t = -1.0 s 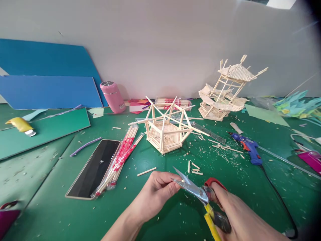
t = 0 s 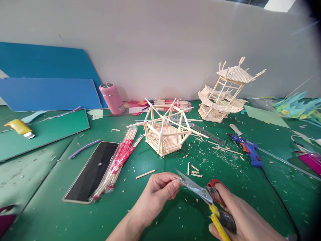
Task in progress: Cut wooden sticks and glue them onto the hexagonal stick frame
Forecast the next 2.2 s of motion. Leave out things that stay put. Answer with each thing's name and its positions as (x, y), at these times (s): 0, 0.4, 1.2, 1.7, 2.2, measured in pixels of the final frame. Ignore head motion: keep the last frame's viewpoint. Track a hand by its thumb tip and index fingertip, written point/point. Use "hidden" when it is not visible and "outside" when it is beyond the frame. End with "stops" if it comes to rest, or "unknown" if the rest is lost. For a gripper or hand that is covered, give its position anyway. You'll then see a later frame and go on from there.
scissors with red and yellow handles: (209, 199) (206, 196) (202, 197) (202, 198) (205, 192)
right hand: (214, 223)/(213, 204) (208, 217)/(209, 198) (205, 219)/(205, 197) (210, 218)/(206, 204) (208, 214)/(209, 199)

